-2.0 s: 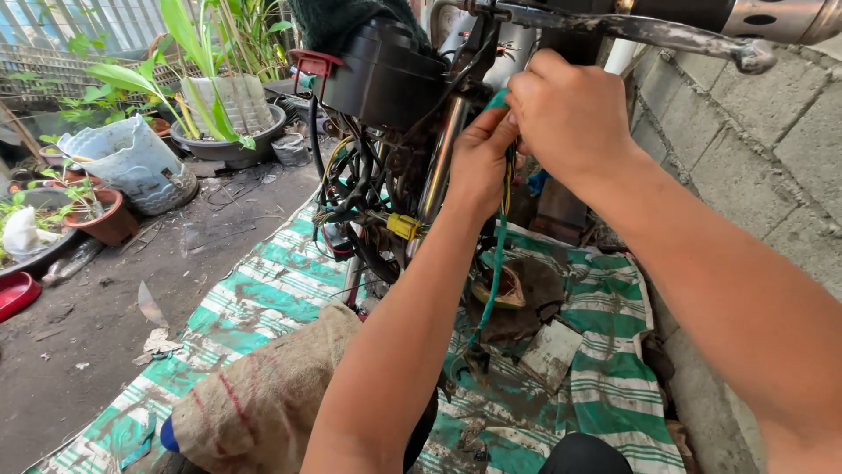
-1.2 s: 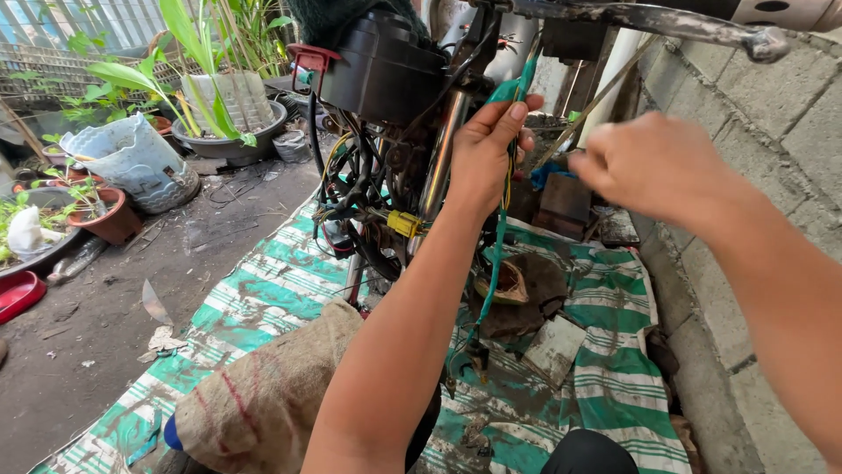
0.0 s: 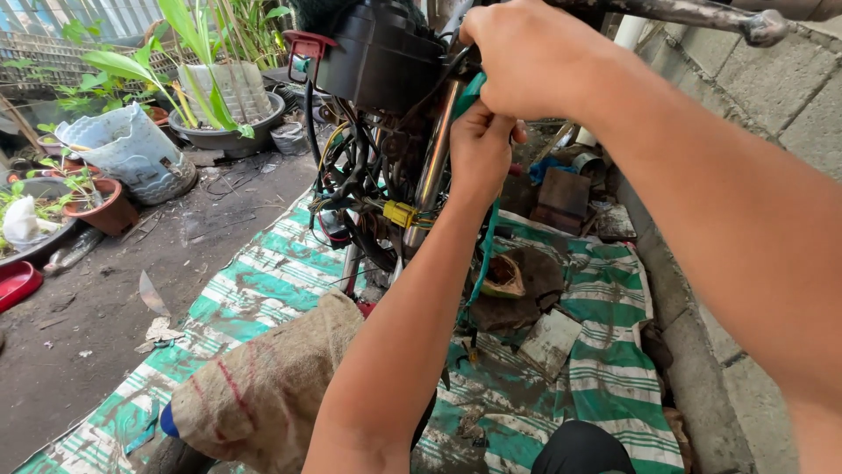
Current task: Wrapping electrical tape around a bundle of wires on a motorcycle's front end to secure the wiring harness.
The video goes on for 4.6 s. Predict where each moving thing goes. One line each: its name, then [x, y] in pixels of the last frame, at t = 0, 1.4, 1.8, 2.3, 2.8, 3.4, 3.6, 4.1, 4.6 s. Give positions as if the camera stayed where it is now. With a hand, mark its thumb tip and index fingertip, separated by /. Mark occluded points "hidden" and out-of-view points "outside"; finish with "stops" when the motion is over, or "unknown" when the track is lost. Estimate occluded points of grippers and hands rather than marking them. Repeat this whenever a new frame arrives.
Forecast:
strip of green electrical tape: [470, 92] [522, 90] [524, 166] [541, 159] [548, 161] [552, 167] [554, 168] [560, 173] [541, 161]
partly taped bundle of wires: [495, 208] [486, 213] [488, 204] [488, 202] [488, 195] [490, 187] [491, 188] [495, 191] [492, 179]
left hand: [511, 102]/[519, 129] [514, 103]/[513, 69] [509, 105]/[512, 69] [509, 99]/[515, 71] [511, 100]/[521, 74] [523, 67]/[525, 111] [523, 69]/[527, 103] [522, 67]/[515, 105] [524, 70]/[515, 96]
right hand: [503, 81]/[467, 35] [583, 89]/[587, 91] [527, 102]/[528, 96] [528, 97]/[532, 109] [537, 102]/[541, 117] [541, 108]/[539, 121] [541, 108]/[540, 119] [544, 114]/[545, 124] [532, 104]/[527, 114]

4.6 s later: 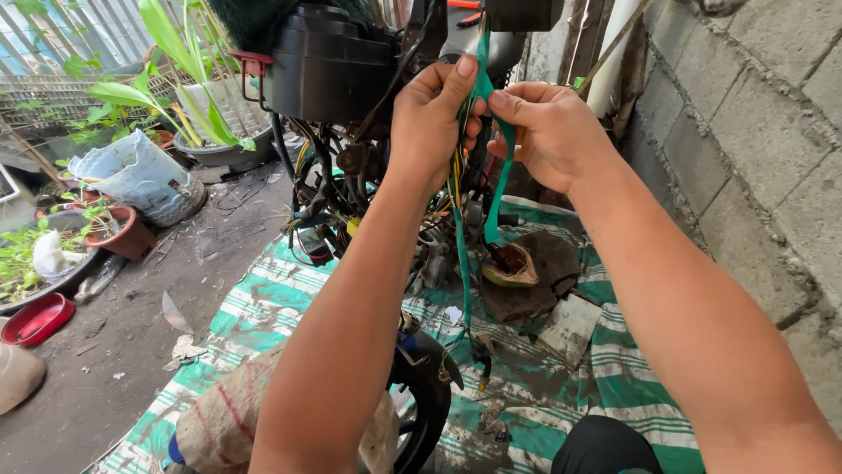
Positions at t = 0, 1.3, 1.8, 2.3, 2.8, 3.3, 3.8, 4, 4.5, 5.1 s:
strip of green electrical tape: [508, 155] [488, 155] [468, 178] [441, 94] [433, 117] [423, 149] [446, 143] [460, 145] [469, 144] [490, 173]
partly taped bundle of wires: [455, 182] [447, 188] [461, 168] [458, 177] [457, 215] [455, 221] [452, 239] [451, 225] [447, 210] [441, 191]
left hand: [472, 61]/[469, 90] [465, 93]/[480, 122] [465, 98]/[484, 108] [460, 110]/[460, 102] [462, 117]/[463, 114] [457, 122]/[454, 97] [462, 122]/[454, 98] [462, 121]/[456, 94] [461, 115]/[469, 80] [462, 85]/[489, 93]
right hand: [490, 95]/[486, 106] [470, 90]/[474, 105] [462, 86]/[450, 82] [473, 98]/[502, 114] [473, 92]/outside [487, 84]/[435, 83] [467, 118]/[470, 131] [484, 130]/[486, 124] [480, 123]/[488, 138] [481, 137]/[490, 144]

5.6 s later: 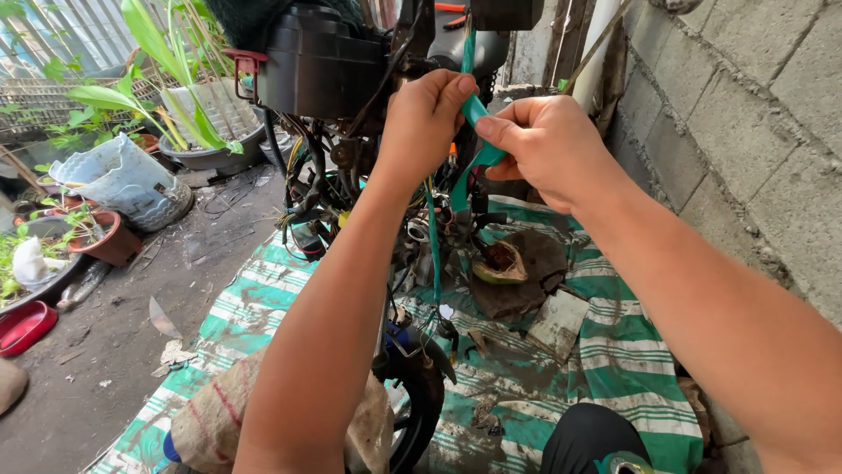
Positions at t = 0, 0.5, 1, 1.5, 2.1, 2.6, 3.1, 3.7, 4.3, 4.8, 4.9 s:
strip of green electrical tape: [484, 155] [487, 160] [497, 166] [500, 158] [506, 155] [504, 156] [484, 148] [464, 128] [470, 133] [472, 141] [461, 107]
partly taped bundle of wires: [429, 187] [434, 201] [438, 198] [444, 171] [450, 172] [447, 173] [444, 161] [446, 166] [448, 166] stops
left hand: [469, 78]/[474, 102] [463, 73]/[473, 98] [466, 73]/[481, 100] [468, 74]/[470, 102] [477, 80]/[477, 97] [475, 79]/[479, 102] [467, 85]/[479, 85] [467, 84]/[484, 84] [434, 113]/[440, 103] [395, 159]/[404, 143] [415, 137]/[424, 116]
right hand: [478, 123]/[484, 140] [485, 130]/[486, 144] [494, 136]/[495, 153] [487, 116]/[500, 147] [493, 115]/[503, 142] [490, 115]/[506, 141] [467, 107]/[476, 125] [457, 98]/[445, 78] [458, 94]/[458, 91] [462, 96]/[452, 90] [465, 97]/[456, 80]

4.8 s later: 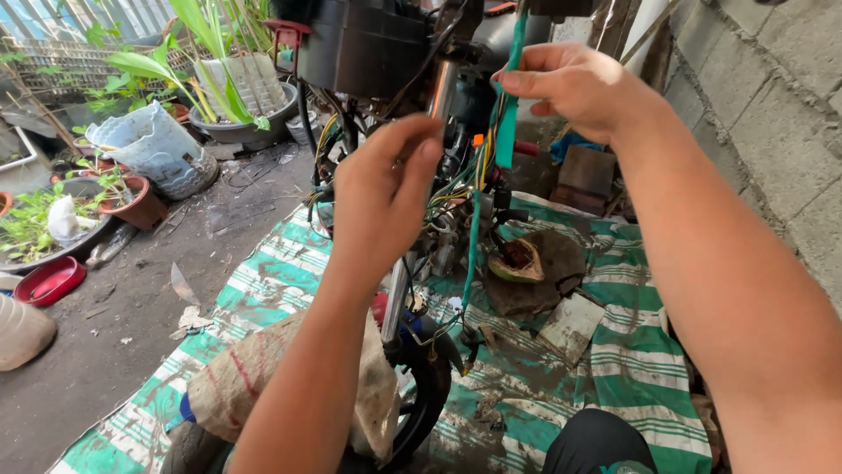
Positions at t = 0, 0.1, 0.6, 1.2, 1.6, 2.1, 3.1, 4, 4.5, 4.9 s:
strip of green electrical tape: [507, 132] [499, 95] [493, 134] [463, 130] [461, 109] [482, 151] [524, 165] [529, 185] [539, 180] [545, 172]
left hand: [428, 144]/[439, 129] [451, 123]/[461, 102] [481, 89]/[494, 33] [482, 117]/[484, 46] [456, 133]/[454, 87] [468, 197]/[485, 122] [513, 38]/[518, 76] [509, 34]/[517, 75] [502, 110]/[507, 86] [494, 110]/[508, 130]
right hand: [501, 83]/[490, 77] [504, 84]/[495, 66] [499, 83]/[485, 75] [495, 82]/[493, 92] [492, 79]/[494, 96] [478, 104]/[494, 140] [504, 118]/[509, 136] [514, 143]/[516, 162] [523, 120]/[532, 157] [535, 114]/[542, 161]

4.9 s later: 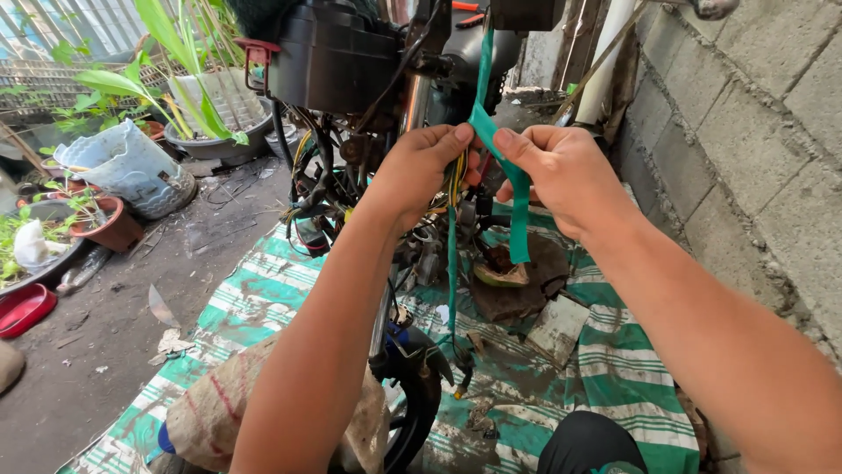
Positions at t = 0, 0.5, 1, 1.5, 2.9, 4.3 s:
strip of green electrical tape: [518, 184] [518, 180] [514, 177] [499, 184] [435, 107] [491, 167]
partly taped bundle of wires: [457, 178] [444, 177] [441, 177] [440, 174] [448, 224] [446, 217]
left hand: [467, 126]/[482, 144] [463, 119]/[478, 144] [466, 122]/[475, 151] [464, 121]/[473, 149] [464, 135]/[474, 167] [455, 133]/[472, 122]
right hand: [505, 129]/[515, 173] [494, 131]/[507, 168] [491, 133]/[504, 167] [468, 123]/[482, 152] [458, 117]/[436, 74] [464, 135]/[482, 121]

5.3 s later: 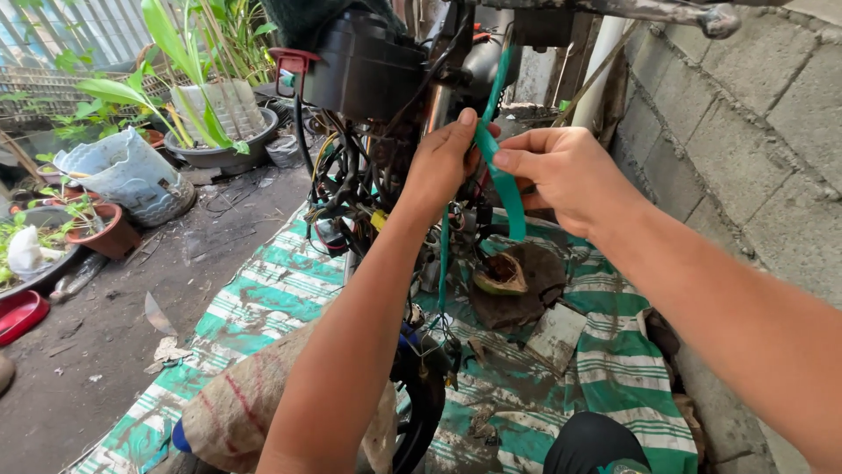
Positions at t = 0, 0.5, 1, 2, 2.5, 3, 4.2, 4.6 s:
strip of green electrical tape: [504, 182] [510, 190] [522, 186] [521, 184] [505, 165] hidden [440, 142] [439, 142]
partly taped bundle of wires: [446, 211] [454, 213] [459, 205] [461, 197] [460, 181] [474, 176] stops
left hand: [468, 110]/[500, 135] [479, 115]/[495, 141] [477, 117]/[494, 140] [488, 114]/[501, 133] [483, 110]/[499, 126] [491, 118]/[513, 128] [459, 140]/[428, 116] [459, 135]/[429, 125]
right hand: [499, 155]/[500, 153] [507, 160]/[506, 160] [505, 148]/[509, 154] [495, 144]/[502, 147] [471, 138]/[481, 126] [483, 138]/[497, 124] [482, 130]/[484, 105] [480, 131]/[489, 111]

